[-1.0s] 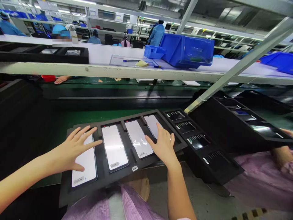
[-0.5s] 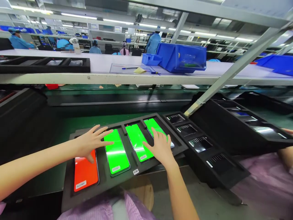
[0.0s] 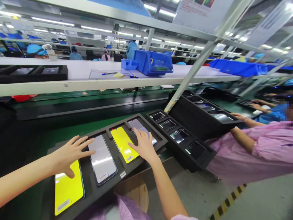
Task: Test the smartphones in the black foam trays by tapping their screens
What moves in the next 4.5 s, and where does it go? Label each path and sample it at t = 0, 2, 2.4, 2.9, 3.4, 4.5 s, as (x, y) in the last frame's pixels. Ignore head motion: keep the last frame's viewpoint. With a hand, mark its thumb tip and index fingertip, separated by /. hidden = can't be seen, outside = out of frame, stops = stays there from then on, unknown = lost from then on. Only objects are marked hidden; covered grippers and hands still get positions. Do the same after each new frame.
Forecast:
left hand: (69, 173)/(96, 152) (56, 199)/(46, 178) (49, 201)/(45, 177) (56, 200)/(48, 177) (56, 192)/(47, 176) (59, 194)/(45, 176)
right hand: (130, 143)/(134, 130) (106, 191)/(101, 178) (109, 172)/(102, 171) (110, 169)/(103, 170) (131, 158)/(124, 158) (154, 147)/(150, 144)

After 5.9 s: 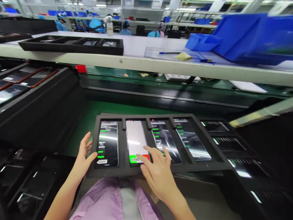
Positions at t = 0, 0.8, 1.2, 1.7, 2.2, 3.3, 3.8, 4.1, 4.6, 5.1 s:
left hand: (96, 149)/(89, 133) (97, 155)/(91, 133) (97, 151)/(91, 133) (98, 148)/(90, 132) (99, 148)/(89, 132) (96, 147)/(94, 134) (100, 149)/(108, 146) (124, 153)/(132, 150) (113, 150)/(120, 142) (99, 151)/(90, 133)
right hand: (141, 163)/(135, 156) (146, 154)/(138, 149) (148, 154)/(138, 154) (175, 145)/(169, 139) (191, 153)/(176, 151) (215, 153)/(197, 146) (203, 148)/(189, 144) (177, 148)/(164, 146) (202, 156)/(186, 149) (199, 162)/(185, 155)

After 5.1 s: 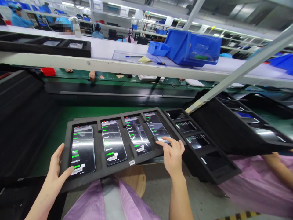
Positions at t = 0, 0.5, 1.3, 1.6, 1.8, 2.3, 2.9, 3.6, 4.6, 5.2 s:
left hand: (73, 160)/(62, 143) (76, 159)/(63, 139) (96, 129)/(98, 122) (68, 152)/(63, 138) (68, 160)/(60, 143) (72, 162)/(67, 141) (71, 157)/(65, 137) (72, 154)/(65, 138) (73, 159)/(63, 142) (74, 163)/(62, 144)
right hand: (164, 146)/(155, 144) (146, 142)/(139, 151) (161, 132)/(159, 126) (132, 150)/(123, 146) (117, 153)/(109, 150) (119, 152)/(112, 152) (118, 151)/(114, 139) (136, 145)/(128, 144) (173, 144)/(166, 138) (158, 151)/(149, 145)

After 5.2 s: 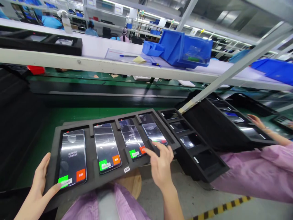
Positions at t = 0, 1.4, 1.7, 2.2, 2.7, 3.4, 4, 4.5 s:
left hand: (61, 175)/(47, 153) (57, 173)/(49, 153) (58, 170)/(48, 153) (58, 173)/(47, 153) (60, 174)/(48, 153) (59, 175)/(49, 154) (57, 175)/(49, 157) (54, 173)/(47, 157)
right hand: (153, 156)/(144, 149) (137, 154)/(130, 151) (154, 150)/(146, 147) (166, 149)/(158, 144) (165, 150)/(159, 145) (142, 160)/(133, 154) (116, 173)/(107, 162) (110, 178)/(102, 169)

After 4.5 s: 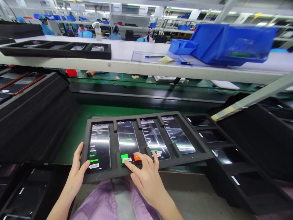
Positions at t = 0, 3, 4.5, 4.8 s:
black foam tray holding four smartphones: (141, 143) (244, 153) (223, 145) (223, 145)
left hand: (87, 156)/(82, 142) (181, 118)/(180, 116) (137, 145)/(137, 138) (137, 142)/(134, 138)
right hand: (133, 171)/(125, 161) (262, 200)/(263, 196) (151, 132)/(155, 136) (154, 130)/(154, 136)

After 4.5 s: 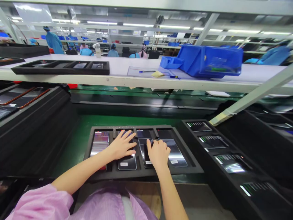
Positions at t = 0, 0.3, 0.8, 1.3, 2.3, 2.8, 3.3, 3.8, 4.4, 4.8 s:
left hand: (135, 153)/(135, 146) (135, 150)/(132, 147) (127, 151)/(130, 147) (123, 155)/(124, 152) (89, 162)/(88, 142) (91, 162)/(88, 143) (90, 158)/(87, 143) (90, 154)/(86, 142) (91, 153)/(86, 141) (91, 157)/(87, 142)
right hand: (149, 140)/(152, 144) (151, 138)/(152, 144) (163, 145)/(158, 144) (155, 152)/(151, 153) (133, 160)/(126, 158) (129, 163)/(120, 160) (144, 162)/(137, 159) (153, 164)/(145, 158) (179, 165)/(173, 158) (135, 163)/(127, 159)

